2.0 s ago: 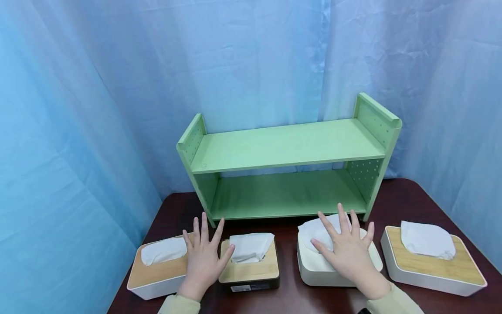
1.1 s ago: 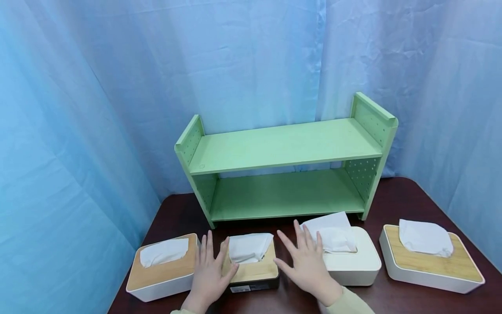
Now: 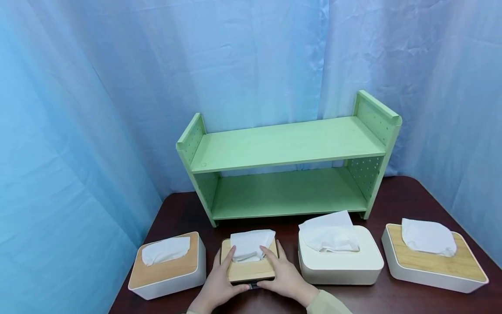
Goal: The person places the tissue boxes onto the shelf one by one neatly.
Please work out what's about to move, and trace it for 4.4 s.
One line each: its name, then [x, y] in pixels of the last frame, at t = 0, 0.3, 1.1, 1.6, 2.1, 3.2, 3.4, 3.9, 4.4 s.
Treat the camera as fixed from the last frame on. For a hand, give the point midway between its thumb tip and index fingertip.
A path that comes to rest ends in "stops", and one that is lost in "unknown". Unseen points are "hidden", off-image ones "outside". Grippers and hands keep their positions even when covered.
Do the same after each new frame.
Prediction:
black tissue box with wooden lid: [250, 261] [250, 261] [250, 258] [249, 230] [253, 213] [251, 204] stops
left hand: [247, 262] [247, 262] [246, 258] [245, 231] [250, 215] [245, 208] [243, 207] [244, 216] unknown
right hand: [263, 262] [262, 263] [264, 260] [264, 232] [266, 215] [271, 207] [271, 206] [273, 214] [271, 230]

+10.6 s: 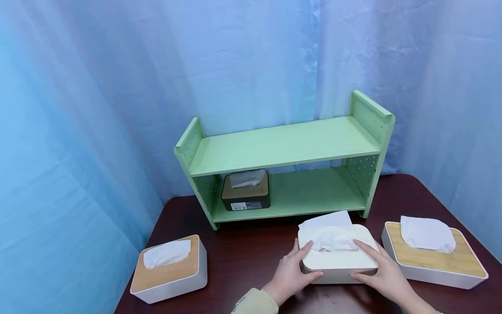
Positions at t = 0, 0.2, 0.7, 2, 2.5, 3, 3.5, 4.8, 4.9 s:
all-white tissue box: [339, 253] [338, 253] [332, 247] [316, 217] [316, 209] [315, 201] [316, 199] [315, 192] [315, 191]
left hand: [321, 254] [321, 254] [314, 250] [300, 223] [300, 211] [298, 200] [296, 202] [308, 217] [308, 216]
right hand: [353, 256] [353, 255] [348, 251] [333, 223] [332, 211] [331, 201] [336, 200] [333, 214] [333, 212]

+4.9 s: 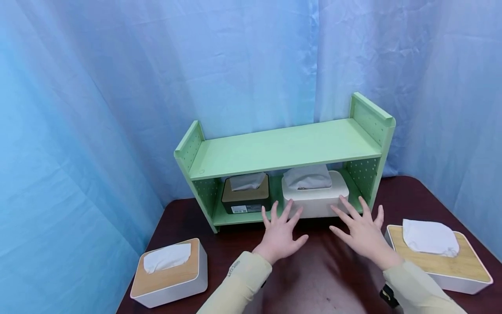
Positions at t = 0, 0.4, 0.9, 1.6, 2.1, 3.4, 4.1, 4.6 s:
right hand: [333, 216] [332, 209] [330, 204] [333, 209] [331, 228] [312, 245] [277, 241] [265, 247]

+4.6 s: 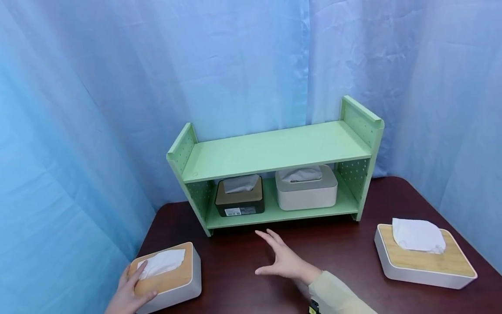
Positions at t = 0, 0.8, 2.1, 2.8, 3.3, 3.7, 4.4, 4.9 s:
white tissue box with orange-brown lid: [163, 277] [180, 276] [222, 270] [241, 266] [252, 264] [258, 264] [264, 264] [265, 254]
left hand: [158, 273] [174, 275] [219, 270] [233, 266] [241, 267] [243, 269] [248, 270] [248, 262]
right hand: [260, 249] [236, 270] [243, 275] [259, 267] [272, 265] [278, 264] [284, 265] [287, 255]

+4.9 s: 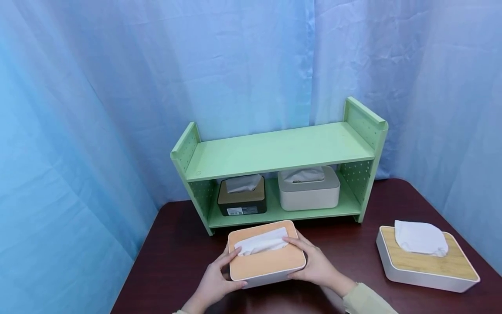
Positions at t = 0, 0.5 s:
white tissue box with orange-brown lid: [267, 254] [259, 222]
left hand: [250, 261] [237, 238]
right hand: [288, 255] [285, 229]

